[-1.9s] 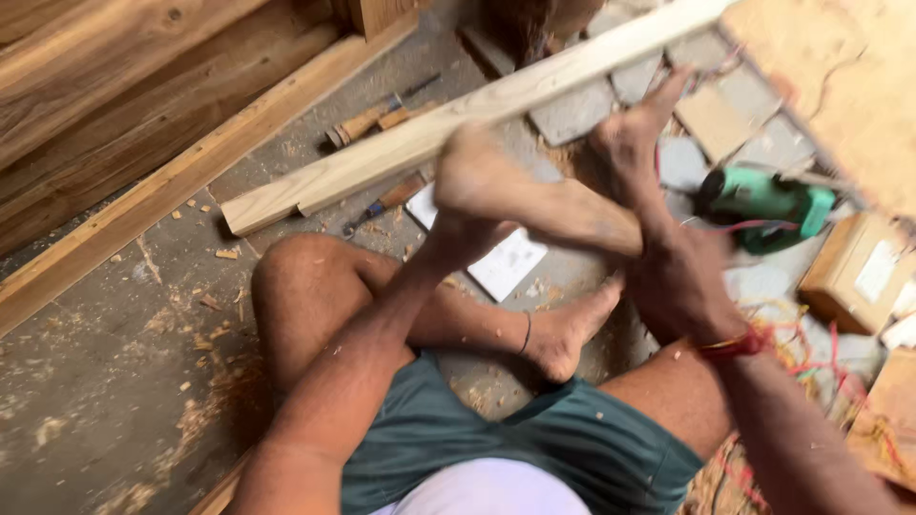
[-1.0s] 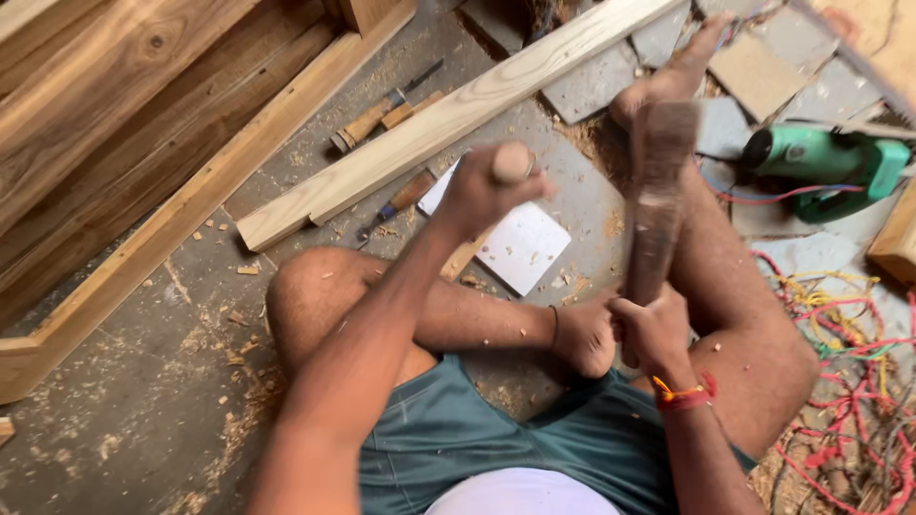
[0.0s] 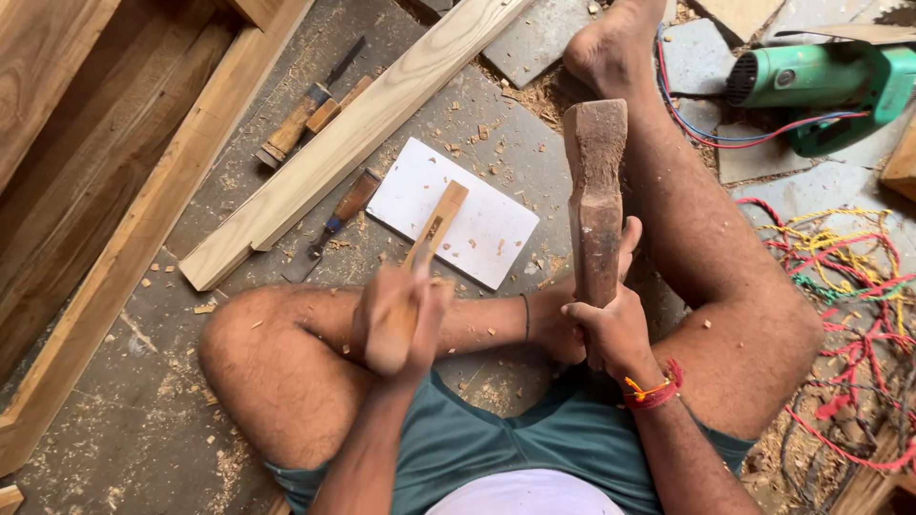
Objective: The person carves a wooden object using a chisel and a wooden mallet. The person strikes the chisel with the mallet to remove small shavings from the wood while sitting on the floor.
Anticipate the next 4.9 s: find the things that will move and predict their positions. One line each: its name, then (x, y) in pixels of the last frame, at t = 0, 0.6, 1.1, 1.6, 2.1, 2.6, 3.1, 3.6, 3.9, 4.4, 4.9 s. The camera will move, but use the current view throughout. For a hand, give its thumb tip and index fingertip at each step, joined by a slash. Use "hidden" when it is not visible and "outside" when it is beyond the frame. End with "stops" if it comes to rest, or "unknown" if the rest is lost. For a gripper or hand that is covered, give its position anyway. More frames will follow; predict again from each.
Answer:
wooden mallet: (597, 217) (600, 222) (603, 217) (660, 169) (641, 134) (623, 102) (605, 71) (694, 27) outside (590, 99) hidden
chisel with round wooden handle: (398, 318) (367, 156) (459, 143) (475, 136) (465, 127) (471, 149) (476, 173) (471, 150) (462, 181) (486, 138) (489, 116)
left hand: (448, 275)/(426, 271) (438, 160)/(418, 120) (523, 162)/(507, 130) (531, 153)/(508, 132) (516, 145)/(504, 130) (520, 153)/(508, 139) (520, 159)/(510, 147) (515, 158)/(501, 147) (514, 189)/(499, 185) (529, 157)/(508, 150) (525, 135)/(511, 129)
right hand: (570, 307)/(582, 304) (571, 308)/(580, 309) (576, 299)/(581, 301) (603, 247)/(626, 235) (578, 20)/outside (587, 31)/outside (587, 30)/outside (570, 21)/outside (566, 22)/outside (576, 20)/outside (576, 11)/outside

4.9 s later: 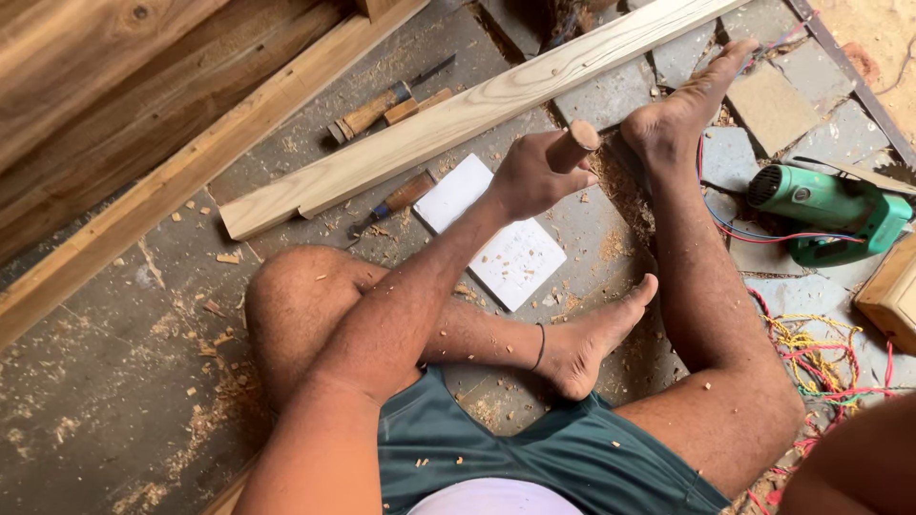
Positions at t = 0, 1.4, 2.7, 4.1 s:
wooden mallet: hidden (674, 216) (696, 176) (748, 281)
chisel with round wooden handle: (564, 153) (521, 144) (569, 198) (625, 150)
left hand: (590, 178)/(577, 170) (583, 178)/(583, 131) (602, 221)/(591, 197) (617, 172)/(614, 161)
right hand: (645, 96)/(744, 43) (622, 305)/(631, 307) (650, 109)/(747, 50) (655, 367)/(662, 363)

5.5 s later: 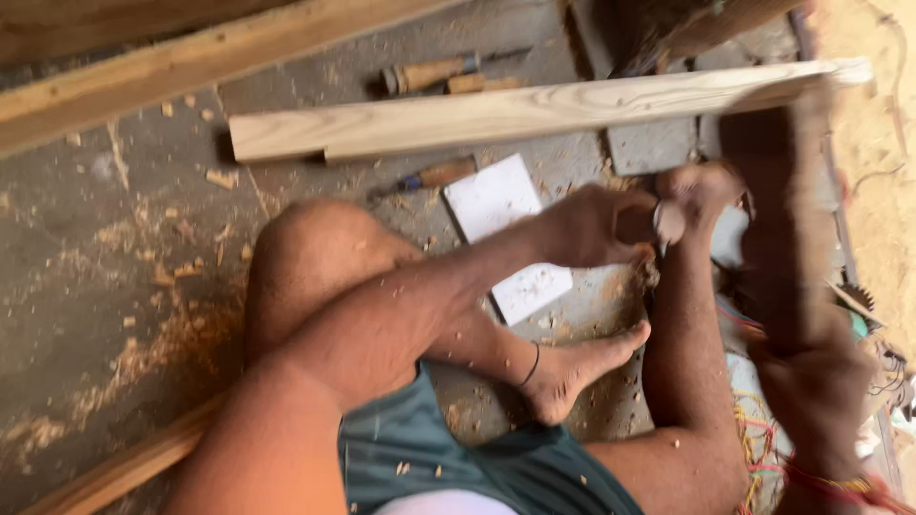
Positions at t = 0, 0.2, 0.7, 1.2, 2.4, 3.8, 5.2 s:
wooden mallet: (780, 222) (792, 222) (820, 221) (884, 352) (728, 317) hidden (660, 334)
chisel with round wooden handle: (633, 225) (639, 225) (621, 228) (625, 223) (649, 169) (655, 203) (646, 164)
left hand: (650, 265)/(651, 237) (653, 263)/(653, 232) (646, 269)/(640, 239) (646, 264)/(632, 241) (697, 218)/(686, 184) (655, 236)/(655, 219) (667, 167)/(655, 164)
right hand: (701, 166)/(807, 150) (700, 160)/(798, 145) (703, 166)/(803, 141) (697, 243)/(742, 232) (621, 381)/(625, 384) (703, 157)/(802, 145) (602, 402)/(612, 404)

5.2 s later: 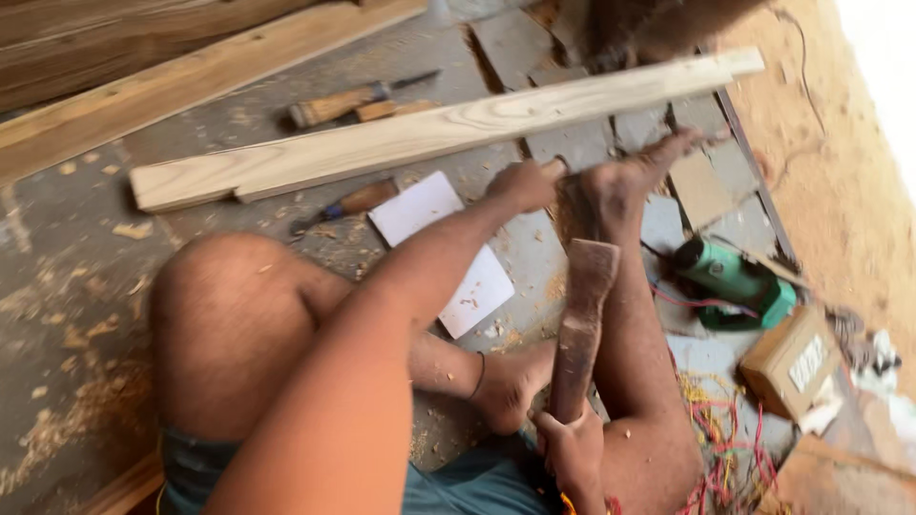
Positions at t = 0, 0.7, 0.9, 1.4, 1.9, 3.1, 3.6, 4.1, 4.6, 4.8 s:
wooden mallet: (580, 332) (645, 306) (737, 332) (801, 348) hidden hidden (670, 248) (587, 288) (589, 288) (591, 276)
chisel with round wooden handle: (541, 176) (514, 168) (515, 177) (515, 220) (524, 210) (513, 213) (491, 252) (532, 172) (530, 166) (520, 150)
left hand: (559, 176)/(549, 175) (549, 205)/(537, 179) (546, 210)/(539, 180) (538, 255)/(539, 222) (541, 244)/(537, 221) (528, 248)/(529, 222) (521, 264)/(516, 252) (541, 187)/(531, 183) (571, 204)/(566, 173) (567, 192)/(555, 167)
right hand: (538, 409)/(548, 409) (569, 387)/(581, 382) (592, 269)/(637, 255) (583, 160)/(655, 142) (575, 157)/(657, 136) (570, 162)/(654, 134) (623, 343)/(644, 336) (538, 371)/(551, 370) (537, 365)/(551, 364) (534, 362)/(549, 360)

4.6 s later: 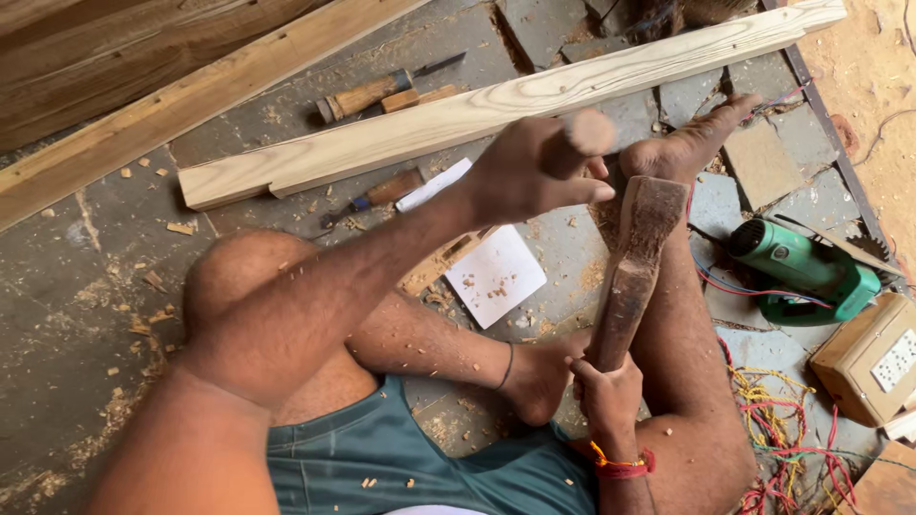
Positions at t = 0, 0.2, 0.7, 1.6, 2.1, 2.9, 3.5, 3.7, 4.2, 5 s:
wooden mallet: (633, 279) (635, 266) (783, 289) hidden hidden hidden (659, 252) (629, 264) (614, 266) (583, 254)
chisel with round wooden handle: (563, 152) (551, 134) (551, 132) (575, 172) (557, 189) (554, 189) (598, 148) (599, 124) (590, 132) (532, 138)
left hand: (607, 194)/(604, 159) (602, 181)/(591, 152) (593, 173)/(577, 152) (589, 208)/(582, 189) (573, 222)/(570, 201) (566, 225)/(564, 205) (591, 177)/(588, 169) (593, 147)/(586, 140) (580, 158)/(571, 138) (587, 182)/(586, 142)
right hand: (571, 357)/(586, 357) (568, 354)/(584, 353) (626, 223)/(703, 199) (638, 136)/(734, 97) (639, 120)/(736, 95) (630, 116)/(721, 91) (597, 341)/(610, 343) (573, 349)/(584, 346) (564, 347)/(578, 344) (552, 339)/(569, 334)

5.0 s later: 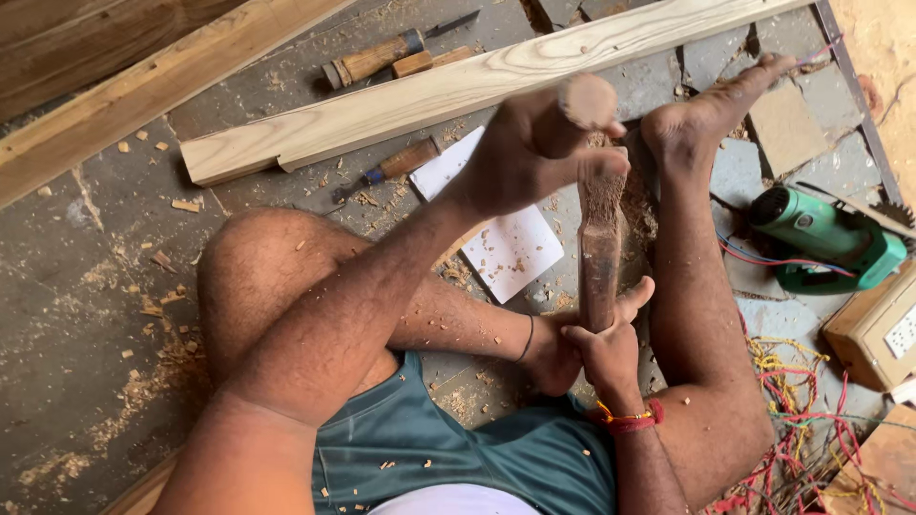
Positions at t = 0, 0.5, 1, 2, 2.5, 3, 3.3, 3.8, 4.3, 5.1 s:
wooden mallet: (601, 243) (598, 246) (691, 216) hidden hidden (714, 226) (697, 168) (560, 78) (743, 61) (735, 211)
chisel with round wooden handle: (558, 129) (573, 114) (552, 112) (583, 165) (569, 183) (563, 188) (546, 168) (558, 190) (556, 197) (565, 200)
left hand: (615, 173)/(614, 132) (620, 159)/(615, 129) (603, 151)/(604, 125) (602, 206)/(608, 173) (592, 220)/(599, 189) (584, 213)/(586, 192) (570, 206)/(572, 187) (580, 226)/(583, 206) (583, 232)/(586, 204) (589, 226)/(582, 209)
right hand: (570, 329)/(587, 323) (567, 325)/(583, 323) (626, 305)/(658, 288) (651, 106)/(754, 74) (656, 140)/(742, 109) (683, 318)/(712, 303) (655, 292)/(678, 264) (612, 187)/(633, 158) (699, 206)/(730, 199) (670, 142)/(770, 78)

